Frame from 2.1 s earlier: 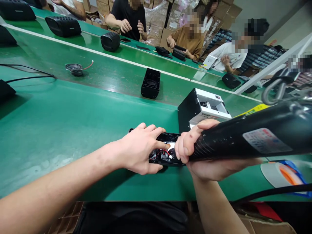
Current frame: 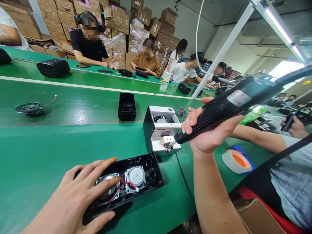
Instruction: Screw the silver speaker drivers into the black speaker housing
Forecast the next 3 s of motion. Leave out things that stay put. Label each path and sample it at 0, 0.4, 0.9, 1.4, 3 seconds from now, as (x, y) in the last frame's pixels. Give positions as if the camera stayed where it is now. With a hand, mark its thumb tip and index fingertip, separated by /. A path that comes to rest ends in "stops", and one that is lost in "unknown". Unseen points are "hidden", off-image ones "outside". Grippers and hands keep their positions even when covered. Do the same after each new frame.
black electric screwdriver: (224, 107) (216, 113) (246, 144) hidden (141, 176)
black speaker housing with two silver drivers: (124, 182) (124, 182) (125, 183) (125, 182) (118, 185)
left hand: (113, 202)/(120, 181) (113, 203)/(122, 181) (114, 205)/(120, 182) (115, 208)/(122, 181) (117, 211)/(122, 187)
right hand: (250, 109)/(202, 102) (243, 115)/(196, 107) outside/(256, 108) unknown

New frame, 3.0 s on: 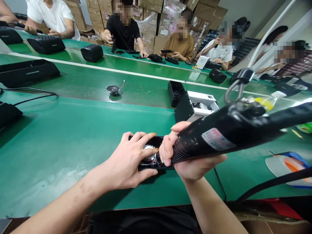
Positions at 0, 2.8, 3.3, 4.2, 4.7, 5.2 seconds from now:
black electric screwdriver: (212, 135) outside hidden (176, 117) (173, 120) (165, 123)
black speaker housing with two silver drivers: (155, 153) (165, 159) (166, 158) (161, 159) stops
left hand: (155, 170)/(158, 155) (145, 171)/(151, 152) (148, 179)/(155, 154) (152, 183)/(157, 155) stops

